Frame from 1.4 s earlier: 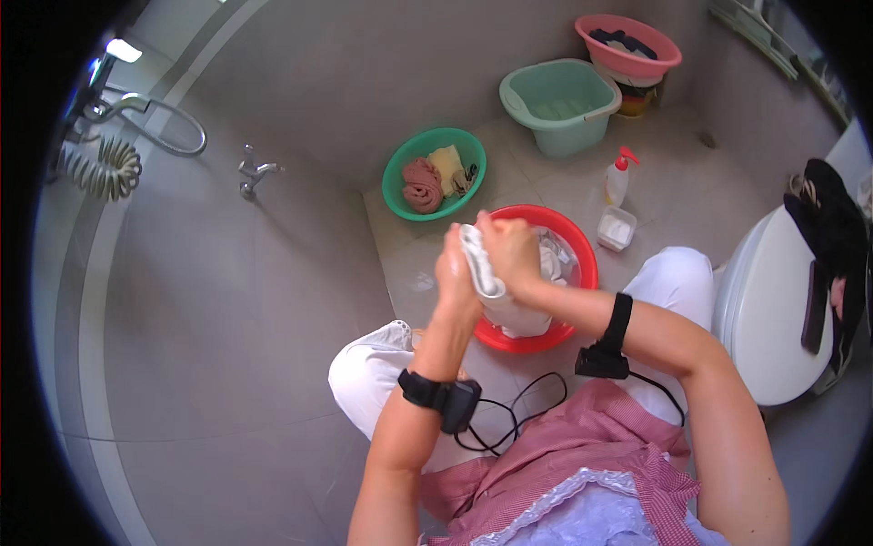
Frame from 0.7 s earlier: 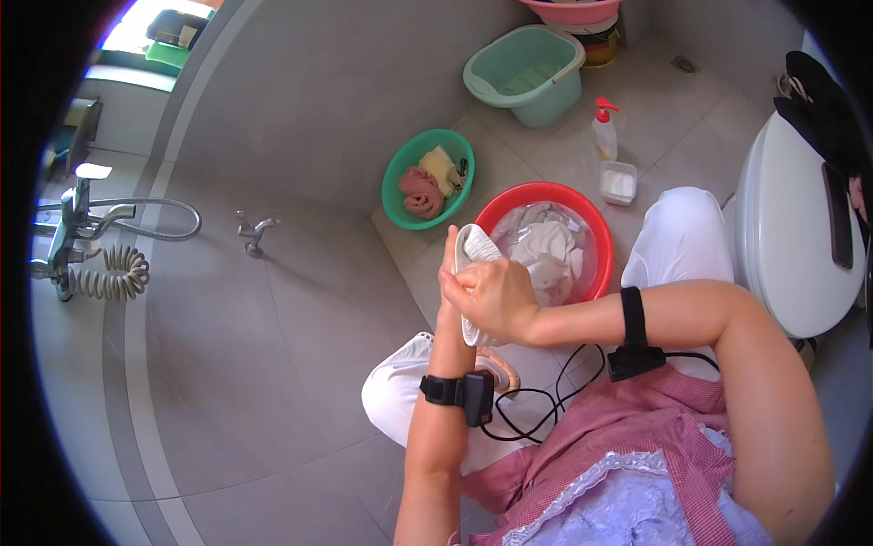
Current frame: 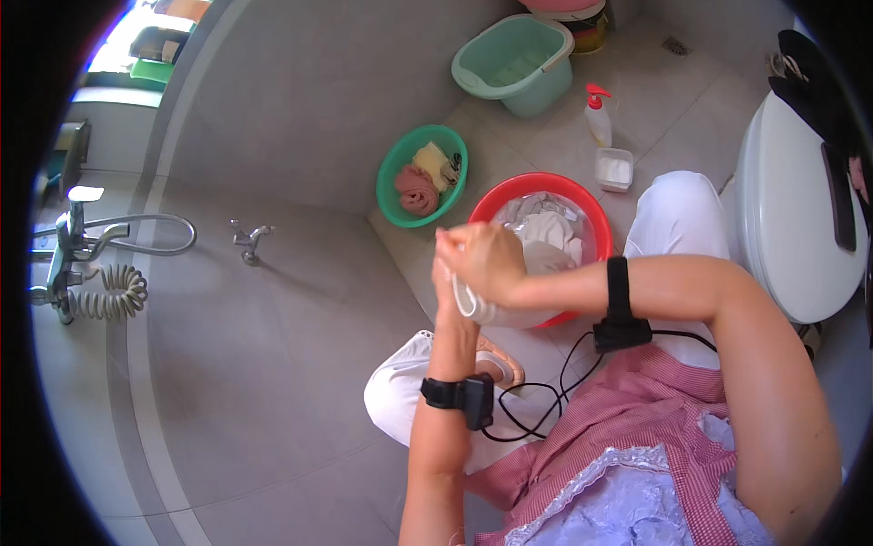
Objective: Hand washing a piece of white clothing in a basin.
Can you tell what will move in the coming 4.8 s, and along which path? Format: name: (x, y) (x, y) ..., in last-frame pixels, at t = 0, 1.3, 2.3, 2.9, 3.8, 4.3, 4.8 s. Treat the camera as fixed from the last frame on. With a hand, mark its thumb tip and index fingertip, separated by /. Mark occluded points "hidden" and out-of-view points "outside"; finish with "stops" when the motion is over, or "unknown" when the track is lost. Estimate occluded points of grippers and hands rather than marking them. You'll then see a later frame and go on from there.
white pants with elastic waistband: (532, 259) (526, 271) (519, 267) (485, 209) (493, 245) (495, 259) (485, 257)
left hand: (444, 234)/(463, 233) (439, 243)/(455, 258) (454, 224)/(472, 210) (416, 219)/(431, 215) (439, 217)/(447, 208) (431, 227)/(436, 224) (397, 247)/(400, 244)
right hand: (447, 228)/(462, 247) (445, 270)/(462, 283) (444, 173)/(465, 198) (458, 87)/(453, 113) (470, 197)/(474, 182) (481, 224)/(470, 214) (508, 274)/(464, 200)

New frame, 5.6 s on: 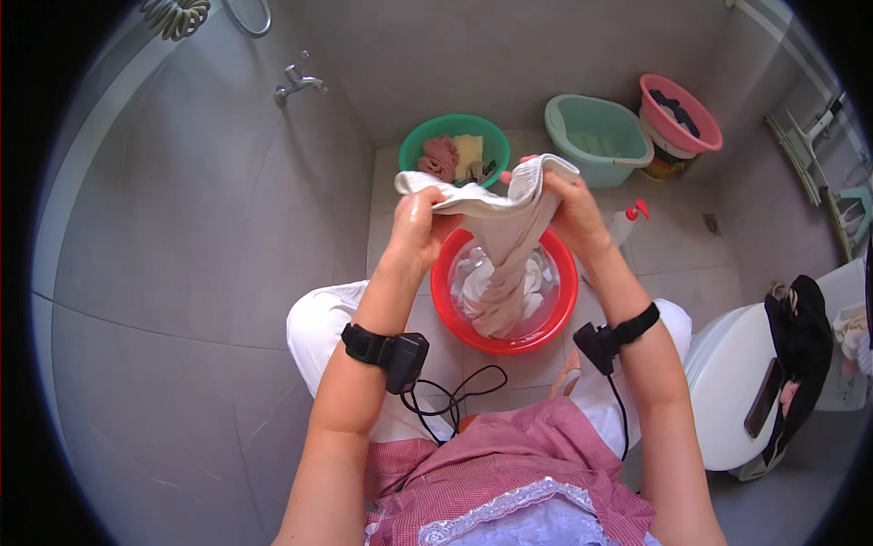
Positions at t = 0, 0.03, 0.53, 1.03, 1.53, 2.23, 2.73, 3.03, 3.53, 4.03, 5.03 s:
white pants with elastic waistband: (507, 243) (509, 245) (500, 249) (507, 231) (492, 253) (513, 280) (506, 281) (511, 284) (497, 282) (486, 298) (531, 282)
left hand: (442, 191)/(448, 186) (448, 189)/(456, 184) (448, 177)/(462, 186) (467, 169)/(483, 164) (426, 162)/(458, 164) (493, 212)/(509, 223) (485, 200)/(502, 208) (497, 212)/(517, 218) (486, 220)/(506, 222) (468, 215)/(491, 224) (454, 231)/(482, 228)
right hand: (540, 174)/(522, 162) (537, 174)/(517, 163) (510, 216)/(516, 170) (527, 185)/(523, 155) (489, 208)/(483, 191) (508, 201)/(511, 214) (511, 193)/(507, 212) (516, 192)/(514, 210) (509, 190)/(505, 203) (486, 212)/(488, 227) (439, 265)/(449, 275)

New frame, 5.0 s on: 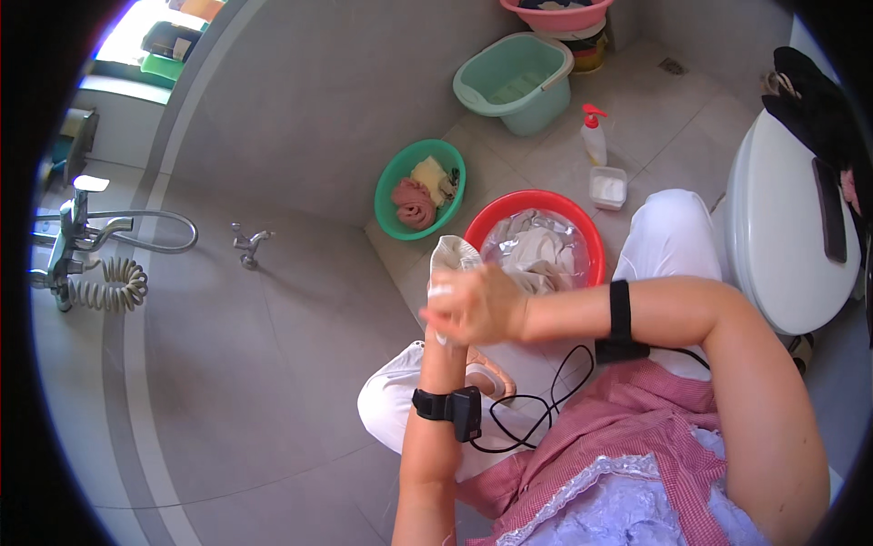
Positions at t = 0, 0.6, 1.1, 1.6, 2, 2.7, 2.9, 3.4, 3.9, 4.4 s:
white pants with elastic waistband: (524, 270) (480, 246) (493, 268) (499, 269) (505, 273) (517, 233) (511, 231) (486, 228) (477, 246) (484, 265)
left hand: (432, 277)/(453, 255) (360, 246)/(396, 219) (436, 236)/(448, 221) (443, 242)/(445, 214) (463, 246)/(463, 231) (409, 261)/(416, 260) (444, 279)/(426, 263) (374, 253)/(370, 247) (411, 224)/(448, 202) (407, 233)/(409, 212)
right hand: (430, 319)/(449, 317) (449, 208)/(454, 173) (446, 227)/(434, 194) (443, 206)/(469, 187) (449, 222)/(461, 220) (530, 145)/(534, 152) (530, 149)/(537, 142) (486, 174)/(469, 156) (435, 198)/(420, 181) (440, 218)/(425, 193)

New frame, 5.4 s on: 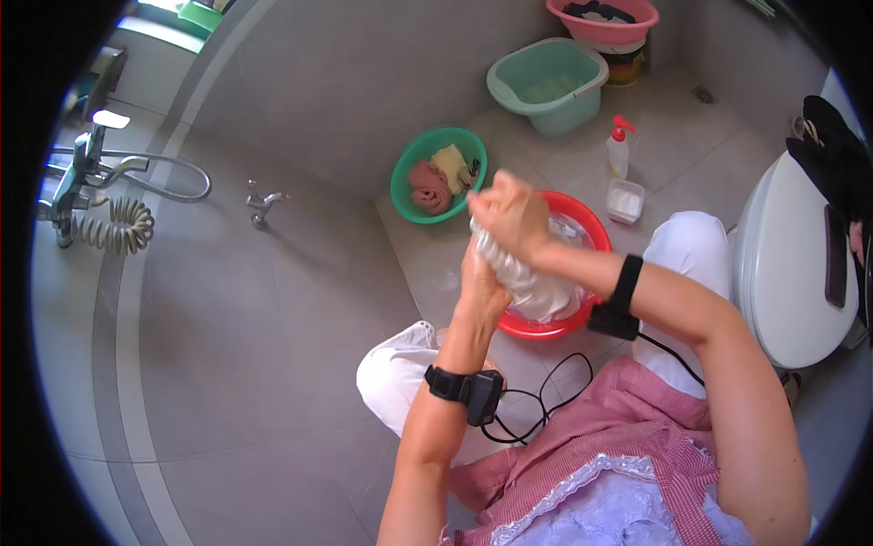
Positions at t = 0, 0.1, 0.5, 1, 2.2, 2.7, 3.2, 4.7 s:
white pants with elastic waistband: (525, 283) (538, 267) (531, 268) (514, 271) (513, 267) (509, 307) (517, 276) (520, 220)
left hand: (482, 217)/(501, 210) (468, 227)/(490, 217) (459, 236)/(478, 224) (462, 235)/(478, 219) (459, 261)/(474, 245) (474, 239)/(488, 219) (502, 228)/(510, 216) (431, 218)/(478, 217)
right hand: (468, 203)/(485, 217) (444, 268)/(466, 275) (443, 272)/(460, 276) (440, 313)/(455, 311) (446, 340)/(458, 335) (459, 242)/(469, 251) (476, 207)/(485, 217) (536, 110)/(528, 83)

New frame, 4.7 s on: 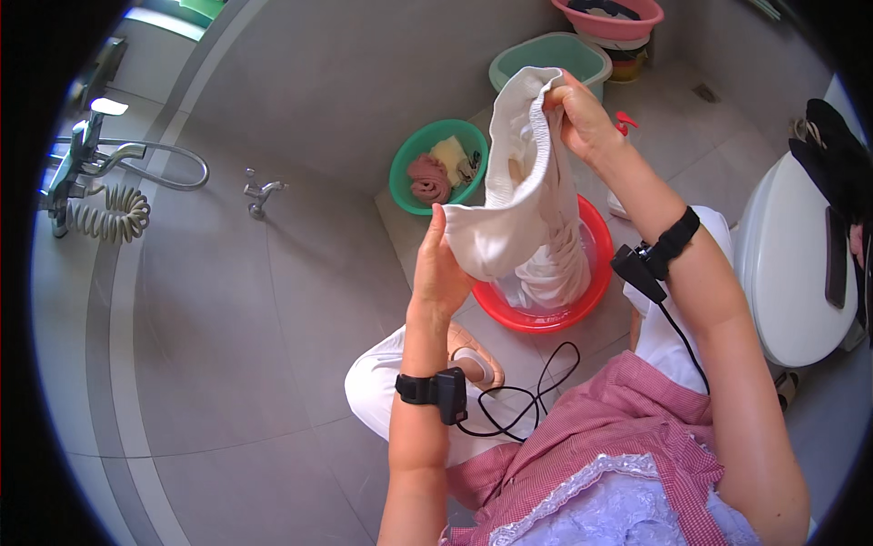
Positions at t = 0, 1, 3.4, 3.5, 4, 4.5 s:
white pants with elastic waistband: (525, 212) (511, 243) (510, 275) (506, 282) (534, 267) (497, 233)
left hand: (435, 207)/(482, 207) (430, 200)/(474, 183) (488, 224)/(500, 212) (473, 221)/(492, 207) (467, 225)/(482, 215) (433, 216)/(444, 208)
right hand: (543, 103)/(535, 76) (472, 160)/(484, 154) (463, 217)/(473, 225) (466, 217)/(477, 225) (455, 245)/(468, 250) (485, 150)/(493, 170)

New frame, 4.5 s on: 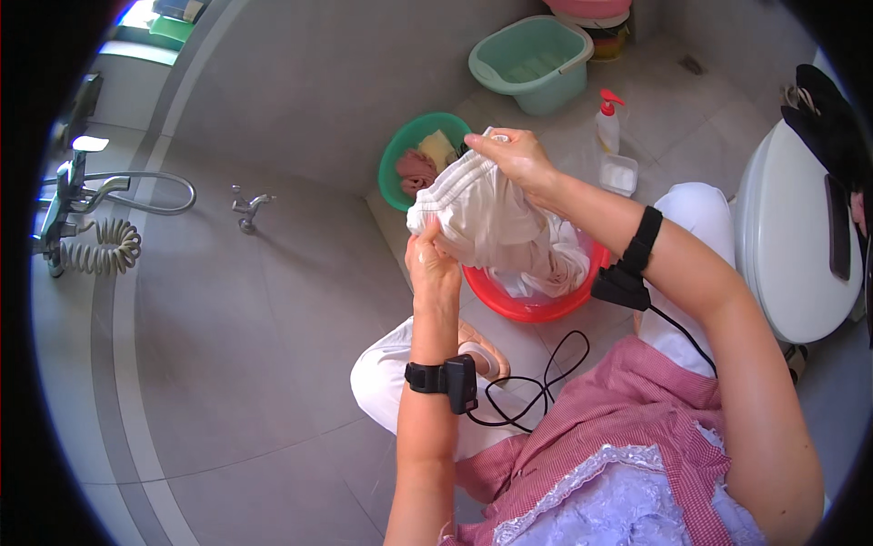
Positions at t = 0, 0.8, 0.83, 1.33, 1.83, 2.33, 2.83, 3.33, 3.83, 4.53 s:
white pants with elastic waistband: (491, 222) (527, 257) (526, 261) (513, 284) (522, 265) (497, 291) (515, 251) (507, 266) (534, 257) (523, 276)
left hand: (425, 209)/(436, 200) (471, 206)/(490, 200) (467, 206)/(487, 200) (450, 211)/(472, 209) (443, 242)/(467, 232) (507, 239)/(504, 211) (488, 215)/(493, 195) (462, 222)/(481, 209) (471, 231)/(483, 213) (466, 212)/(481, 214)
right hand: (471, 139)/(482, 158) (473, 193)/(482, 207) (473, 193)/(483, 205) (466, 216)/(480, 231) (443, 264)/(463, 271) (448, 233)/(470, 242) (459, 188)/(479, 203) (456, 203)/(470, 214) (440, 253)/(460, 259) (460, 220)/(482, 227)

